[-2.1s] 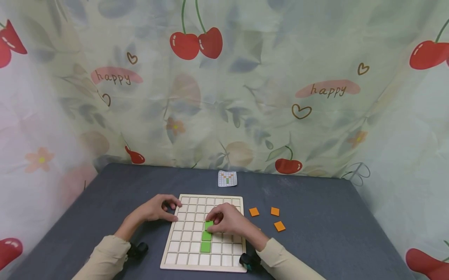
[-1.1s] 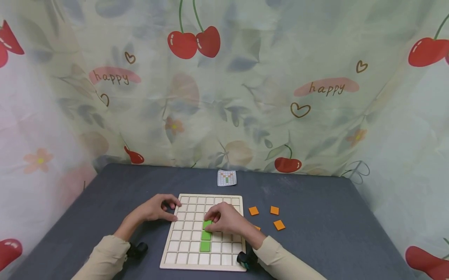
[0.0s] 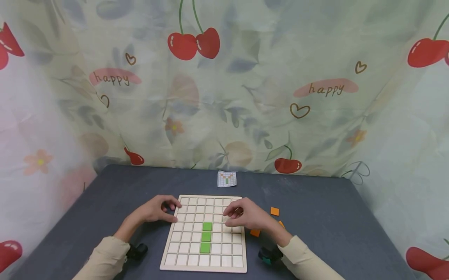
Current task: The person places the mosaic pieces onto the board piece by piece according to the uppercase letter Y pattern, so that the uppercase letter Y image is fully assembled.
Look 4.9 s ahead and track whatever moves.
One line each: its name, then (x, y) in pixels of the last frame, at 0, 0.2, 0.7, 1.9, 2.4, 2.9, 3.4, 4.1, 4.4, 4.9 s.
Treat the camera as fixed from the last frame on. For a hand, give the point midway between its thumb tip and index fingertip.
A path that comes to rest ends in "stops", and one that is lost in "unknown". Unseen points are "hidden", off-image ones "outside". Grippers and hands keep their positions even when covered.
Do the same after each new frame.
orange square tile: (255, 232) (255, 232) (255, 232) (255, 232) (256, 231) (256, 229) (254, 227) (250, 221) (248, 218) (244, 217)
right hand: (225, 217) (231, 216) (244, 218) (249, 226) (250, 227) (250, 226) (249, 224) (245, 217) (244, 215) (241, 214)

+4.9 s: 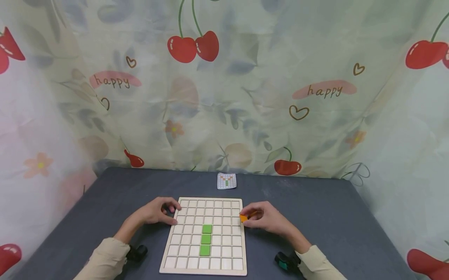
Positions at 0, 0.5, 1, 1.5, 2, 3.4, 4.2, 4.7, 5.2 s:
orange square tile: (243, 219) (237, 217) (229, 215) (216, 214) (204, 213) (191, 210) stops
right hand: (241, 216) (235, 215) (228, 214) (215, 212) (204, 211) (191, 207) stops

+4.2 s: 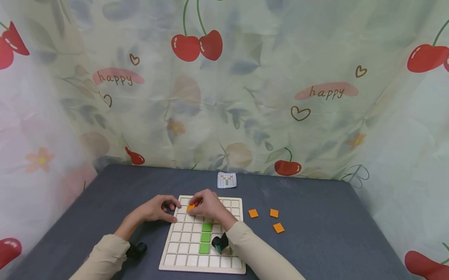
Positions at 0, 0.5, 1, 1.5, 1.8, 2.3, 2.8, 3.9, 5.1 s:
right hand: (191, 206) (190, 206) (190, 206) (193, 203) (203, 200) (227, 202) (244, 203) (249, 210) (249, 206)

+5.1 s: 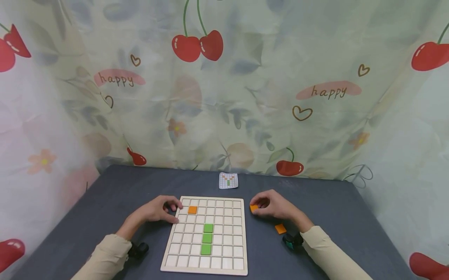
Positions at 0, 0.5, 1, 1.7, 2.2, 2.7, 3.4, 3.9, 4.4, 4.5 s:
orange square tile: (254, 208) (252, 204) (247, 202) (231, 206) (220, 210) (213, 213) (203, 216) stops
right hand: (251, 206) (249, 202) (245, 201) (230, 205) (220, 208) (212, 212) (202, 214) stops

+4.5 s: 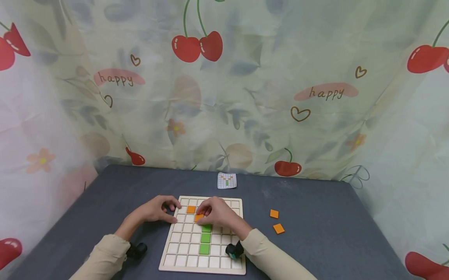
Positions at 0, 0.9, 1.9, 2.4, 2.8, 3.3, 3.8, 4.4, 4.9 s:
right hand: (198, 216) (203, 211) (234, 211) (251, 210) (265, 212) (274, 217) (273, 224) stops

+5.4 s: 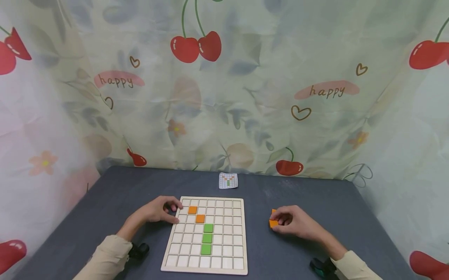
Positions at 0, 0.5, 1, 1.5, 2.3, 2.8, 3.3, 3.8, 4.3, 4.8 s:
orange square tile: (274, 224) (265, 220) (255, 215) (244, 214) (226, 215) (220, 216) (219, 217) stops
right hand: (270, 222) (263, 218) (253, 213) (243, 211) (225, 213) (218, 213) stops

